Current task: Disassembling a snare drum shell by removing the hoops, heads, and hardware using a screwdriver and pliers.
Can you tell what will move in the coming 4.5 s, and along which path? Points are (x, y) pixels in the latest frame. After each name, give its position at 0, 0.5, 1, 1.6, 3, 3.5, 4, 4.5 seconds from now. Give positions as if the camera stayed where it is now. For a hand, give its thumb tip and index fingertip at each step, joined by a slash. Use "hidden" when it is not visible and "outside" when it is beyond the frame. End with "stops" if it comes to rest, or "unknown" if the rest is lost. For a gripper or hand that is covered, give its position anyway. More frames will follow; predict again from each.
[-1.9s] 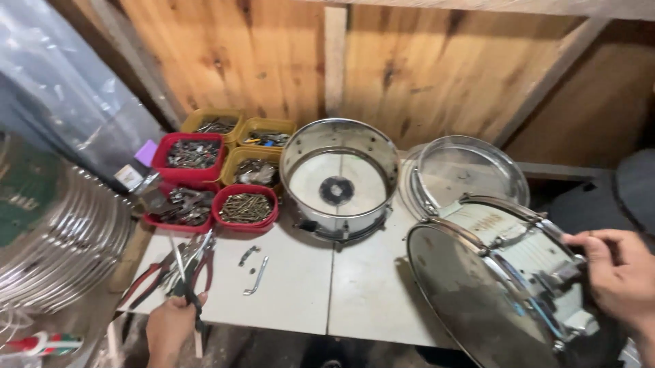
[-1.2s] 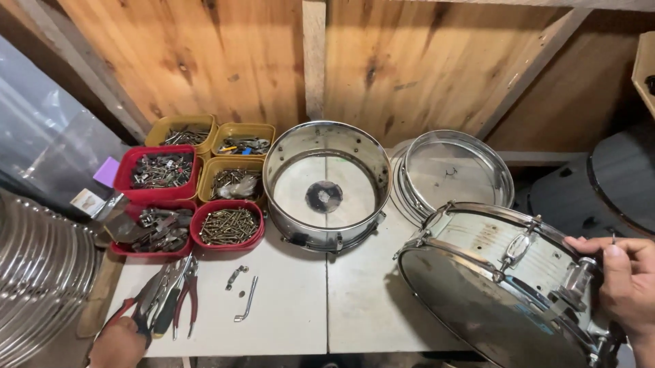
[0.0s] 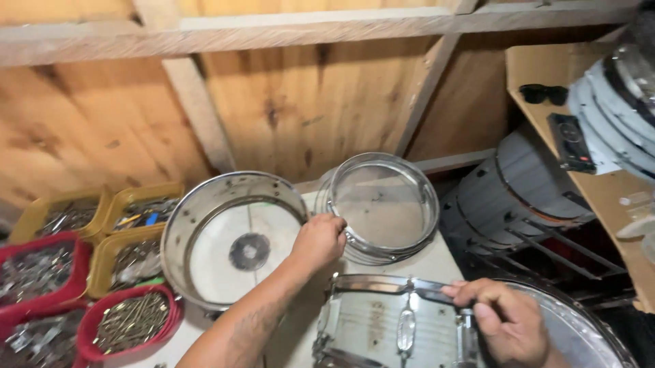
snare drum with chrome hoops: (397, 325) (431, 258) (423, 273) (412, 275) (414, 279) (429, 277) (430, 278) (431, 283)
left hand: (342, 235)/(341, 232) (382, 216)/(380, 204) (371, 221)/(368, 213) (368, 226)/(370, 208) (360, 231)/(359, 210) (361, 228)/(358, 214) (363, 227)/(360, 215) (355, 223)/(359, 214)
right hand: (479, 305)/(462, 304) (461, 280)/(485, 308) (470, 292)/(472, 303) (470, 293)/(473, 317) (468, 295)/(465, 307) (481, 292)/(480, 309) (482, 295)/(479, 310) (484, 298)/(479, 311)

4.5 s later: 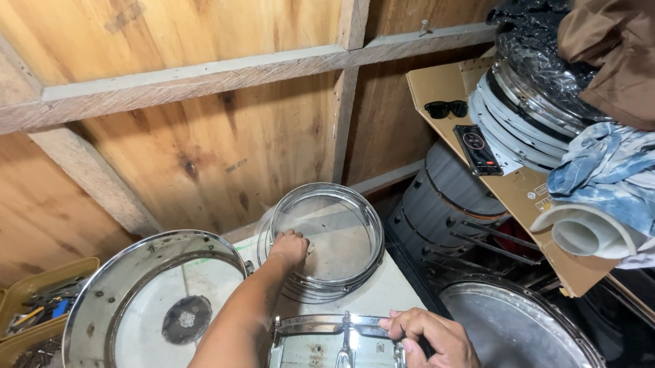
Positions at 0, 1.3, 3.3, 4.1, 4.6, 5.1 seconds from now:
snare drum with chrome hoops: (338, 343) (380, 340) outside outside outside outside
left hand: (299, 263)/(303, 251) outside/(359, 366) unknown
right hand: (408, 335)/(407, 350) (432, 320)/(430, 309) outside outside outside/(398, 323) outside

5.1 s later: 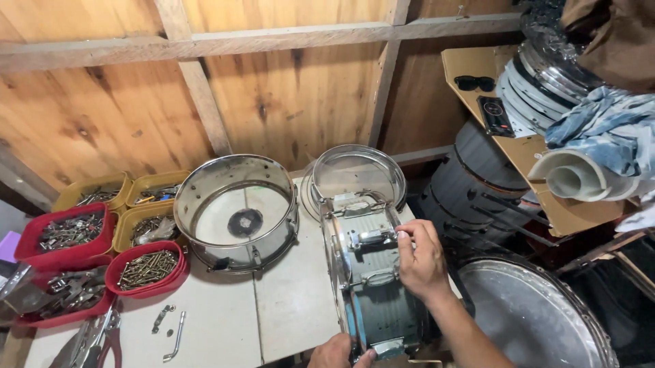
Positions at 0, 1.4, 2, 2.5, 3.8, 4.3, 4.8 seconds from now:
snare drum with chrome hoops: (374, 276) (378, 280) (377, 278) (378, 278) (360, 269) (354, 276) (351, 272)
black and yellow screwdriver: (94, 350) (94, 350) (94, 350) (94, 350) (94, 350) (96, 361) (44, 363)
left hand: (374, 349)/(361, 352) (376, 351)/(362, 355) (377, 350)/(356, 359) (375, 354)/(349, 361) (143, 362)/(124, 359) outside outside
right hand: (405, 233)/(399, 230) (410, 243)/(414, 260) (415, 244)/(414, 256) (402, 243)/(406, 241) (381, 264)/(381, 241) (379, 273)/(377, 248) (399, 235)/(396, 226)

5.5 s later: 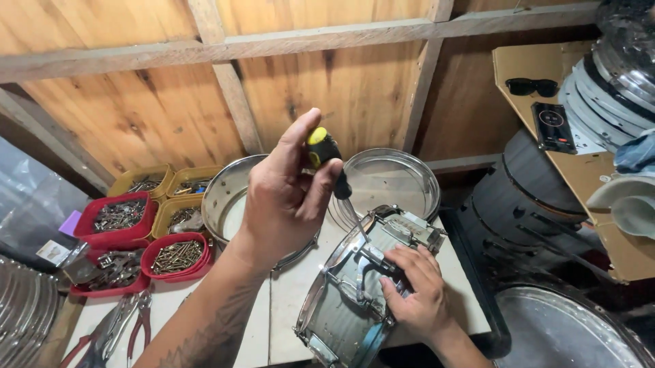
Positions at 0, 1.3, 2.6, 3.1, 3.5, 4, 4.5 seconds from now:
black and yellow screwdriver: (340, 186) (358, 175) (374, 167) (363, 167) (356, 173) (369, 170) (361, 175)
left hand: (333, 163)/(318, 116) (348, 147)/(333, 102) (371, 150)/(390, 101) (372, 141)/(369, 97) (390, 139)/(350, 116) (369, 138)/(387, 92) (395, 118)/(352, 112)

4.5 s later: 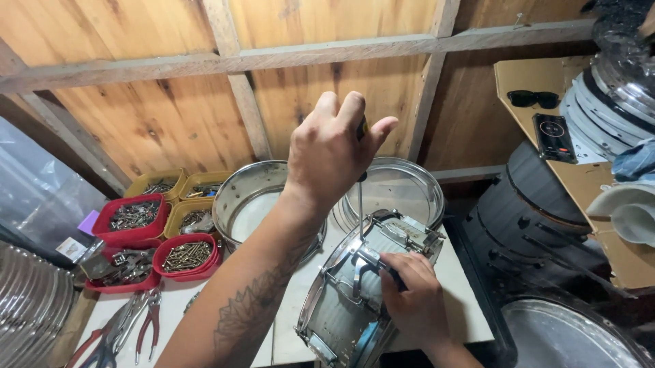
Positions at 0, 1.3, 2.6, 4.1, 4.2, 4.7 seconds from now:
black and yellow screwdriver: (361, 174) (339, 178) (324, 180) stops
left hand: (394, 123)/(355, 118) (375, 116)/(305, 154) (331, 149)/(310, 128) (337, 151)/(317, 128) stops

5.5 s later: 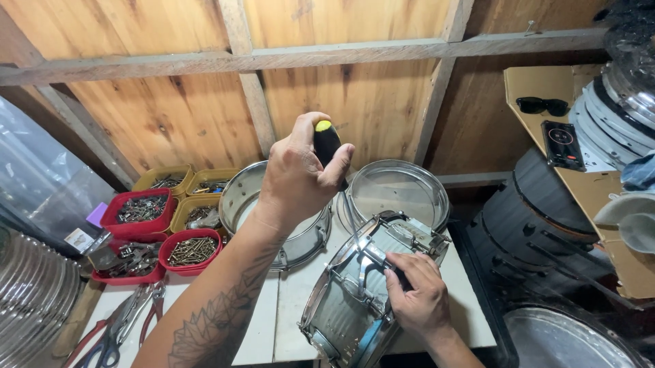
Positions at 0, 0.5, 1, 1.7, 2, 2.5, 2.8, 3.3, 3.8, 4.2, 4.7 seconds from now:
snare drum with chrome hoops: (366, 291) (366, 290) (367, 288) (367, 286) (366, 288) (365, 289) (365, 291) (363, 292) (363, 296) (363, 301) (387, 290)
black and yellow screwdriver: (338, 178) (339, 179) (351, 182) (345, 184) (344, 189) (342, 185) (341, 191) (341, 194) (316, 175) (293, 227) (320, 308)
left hand: (348, 149)/(328, 127) (347, 155)/(334, 117) (348, 168)/(357, 117) (362, 141)/(323, 143) (341, 132)/(328, 137) (356, 155)/(346, 117) (348, 153)/(332, 157) (341, 168)/(328, 159) (354, 153)/(312, 155) (310, 229)/(307, 220) (350, 316)/(337, 299)
right hand: (389, 275)/(387, 254) (389, 275)/(388, 254) (389, 276)/(389, 254) (389, 277)/(389, 256) (389, 277)/(389, 256) (387, 277)/(388, 256) (402, 245)/(396, 232) (392, 240)/(385, 232) (364, 230)/(362, 225) (347, 241)/(359, 237) (422, 284)/(446, 252)

